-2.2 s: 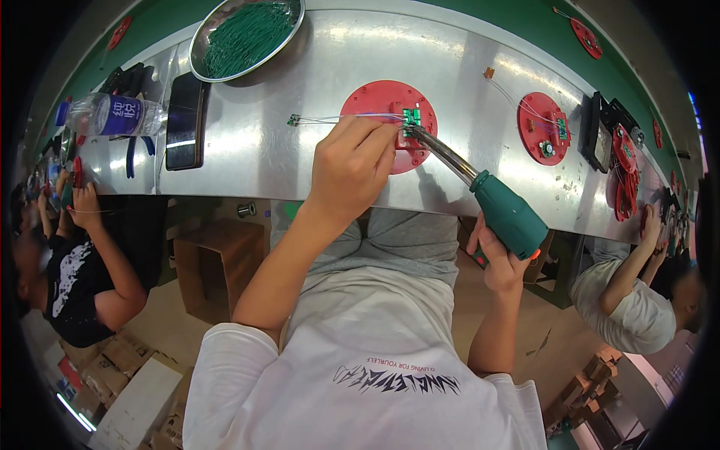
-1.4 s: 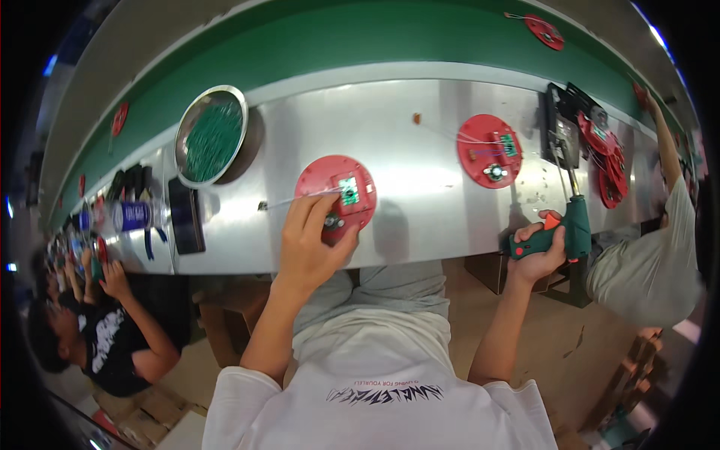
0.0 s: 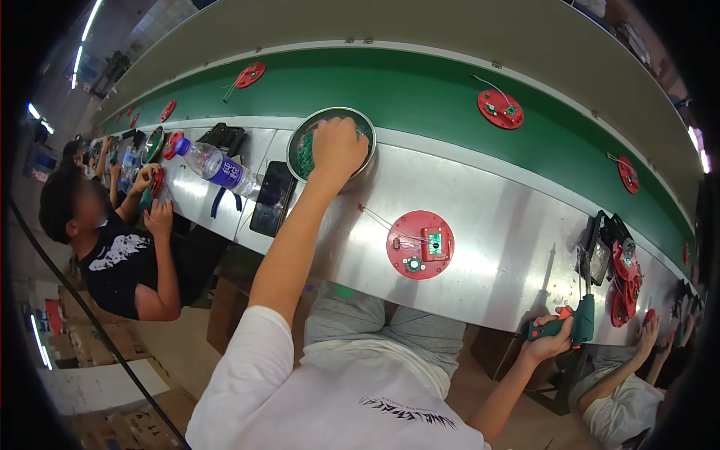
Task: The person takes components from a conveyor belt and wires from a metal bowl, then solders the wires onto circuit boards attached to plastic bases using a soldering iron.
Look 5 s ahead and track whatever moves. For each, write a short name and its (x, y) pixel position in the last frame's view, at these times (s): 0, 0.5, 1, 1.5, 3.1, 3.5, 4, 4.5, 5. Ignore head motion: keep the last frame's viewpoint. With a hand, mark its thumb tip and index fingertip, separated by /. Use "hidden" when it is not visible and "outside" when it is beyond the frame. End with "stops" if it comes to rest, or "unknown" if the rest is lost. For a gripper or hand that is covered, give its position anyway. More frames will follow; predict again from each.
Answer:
green soldering gun: (582, 319) (581, 316) (561, 321) (491, 311) (505, 310) (492, 311) (523, 308) (563, 298) (560, 304)
red round base with circuit board: (420, 244) (420, 244) (420, 244) (420, 244) (420, 244) (420, 244) (420, 244) (456, 209) (532, 139)
red round base with circuit board: (250, 74) (250, 74) (250, 74) (250, 74) (250, 74) (250, 74) (250, 74) (250, 74) (362, 65)
short green wire: hidden (345, 133) (376, 178) (425, 249) (428, 242) (429, 242) (430, 243) hidden hidden
left hand: (360, 135)/(354, 133) (345, 129)/(343, 128) (375, 183)/(377, 185) (418, 251)/(418, 249) (421, 250)/(422, 245) (420, 253)/(424, 243) (421, 252)/(424, 244) (457, 215)/(456, 213) (361, 67)/(354, 68)
right hand: (573, 319)/(566, 308) (572, 316)/(563, 307) (543, 322)/(545, 307) (471, 327)/(476, 315) (484, 322)/(487, 305) (472, 325)/(478, 309) (500, 320)/(506, 295) (554, 301)/(540, 289) (546, 307)/(540, 297)

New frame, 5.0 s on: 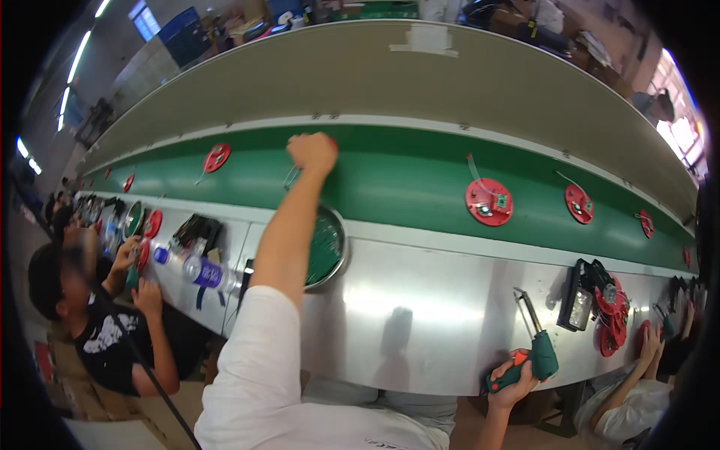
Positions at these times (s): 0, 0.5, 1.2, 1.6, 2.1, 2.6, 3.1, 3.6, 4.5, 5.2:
green soldering gun: (542, 355) (533, 342) (526, 328) (525, 323) (536, 328) (535, 333) (534, 332) (537, 341) (485, 383) (499, 387)
red round base with circuit board: (323, 148) (408, 176) (417, 327) stops
short green wire: hidden hidden hidden hidden hidden hidden (311, 223) (312, 237) (421, 327) (421, 325)
left hand: (323, 145)/(317, 146) (387, 157)/(385, 158) (410, 401)/(416, 389) (387, 395)/(388, 390) (374, 393)/(374, 393) (317, 242)/(314, 237) (309, 226)/(307, 218) (304, 237)/(304, 232) (412, 334)/(415, 331) (413, 333)/(416, 328)
right hand: (528, 362)/(522, 352) (519, 347)/(513, 340) (513, 331)/(498, 331) (512, 327)/(499, 329) (523, 328)/(516, 333) (524, 336)/(512, 336) (524, 335)/(514, 332) (524, 348)/(516, 337) (469, 395)/(469, 380) (478, 400)/(484, 373)

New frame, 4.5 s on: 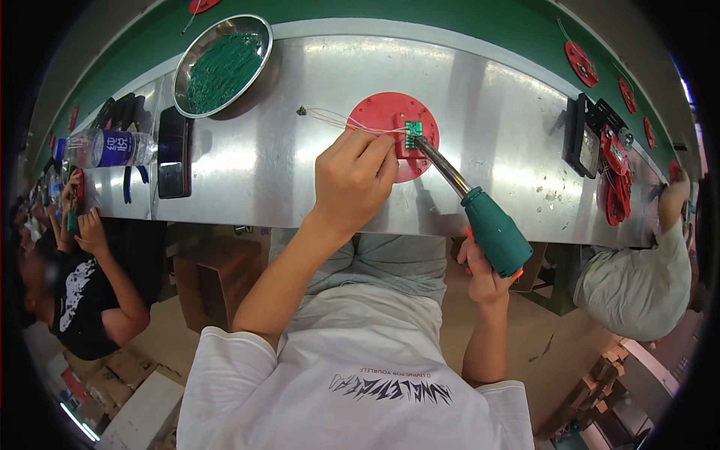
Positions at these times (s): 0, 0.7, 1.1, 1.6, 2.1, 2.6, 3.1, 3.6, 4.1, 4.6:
green soldering gun: (494, 229) (517, 236) (507, 240) (496, 231) (521, 238) (567, 207) (555, 197) (562, 200) (560, 196) (557, 192)
red round base with circuit board: (393, 136) (393, 136) (393, 136) (393, 136) (393, 136) (413, 123) hidden hidden hidden hidden
red round base with circuit board: (205, 4) (205, 4) (205, 4) (205, 4) (205, 4) (205, 4) outside (378, 139) (369, 145) (369, 145)
left hand: (387, 149)/(390, 143) (387, 148)/(391, 139) (370, 148)/(376, 131) (392, 149)/(397, 138) (393, 150)/(398, 140) (410, 150)/(425, 101) outside (365, 118)/(356, 110) (239, 46)/(238, 48) (212, 36)/(217, 33)
right hand: (473, 246)/(472, 223) (490, 253)/(493, 213) (477, 252)/(481, 223) (469, 244)/(470, 224) (493, 248)/(496, 216) (554, 209)/(535, 191) (544, 197)/(530, 183) (551, 198)/(534, 188) (549, 197)/(533, 185) (543, 194)/(529, 184)

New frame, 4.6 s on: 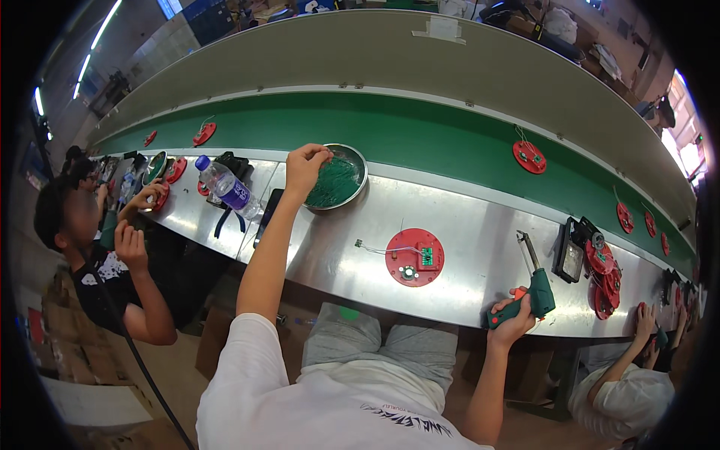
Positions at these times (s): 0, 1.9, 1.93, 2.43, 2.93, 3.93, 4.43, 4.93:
green soldering gun: (540, 292) (492, 312) (492, 312) (487, 315) (481, 314) (544, 294) (551, 289) (509, 189)
red round base with circuit board: (414, 256) (414, 256) (414, 256) (414, 256) (414, 256) (448, 218) (518, 136) (518, 136)
short green wire: (332, 156) (420, 255) (420, 255) (418, 256) (422, 257) hidden hidden hidden
left hand: (326, 153)/(329, 152) (413, 262)/(414, 258) (413, 262)/(414, 258) (409, 264)/(413, 256) (415, 263)/(418, 257) (450, 225)/(453, 215) (443, 205)/(444, 190) (441, 209)/(438, 200)
right hand: (529, 295)/(520, 290) (474, 324)/(477, 303) (474, 324)/(477, 303) (469, 327)/(472, 307) (465, 328)/(466, 311) (536, 296)/(520, 288) (543, 289)/(532, 280) (490, 188)/(492, 182)

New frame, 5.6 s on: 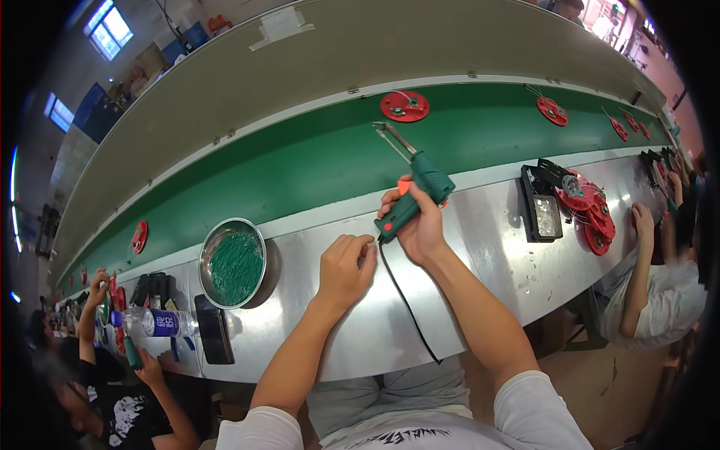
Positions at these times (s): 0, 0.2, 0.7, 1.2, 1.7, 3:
left hand: (375, 249)/(370, 243) (378, 252)/(374, 244) (379, 255)/(373, 253) (377, 261)/(368, 267) (366, 256)/(363, 265) (384, 253)/(384, 239)

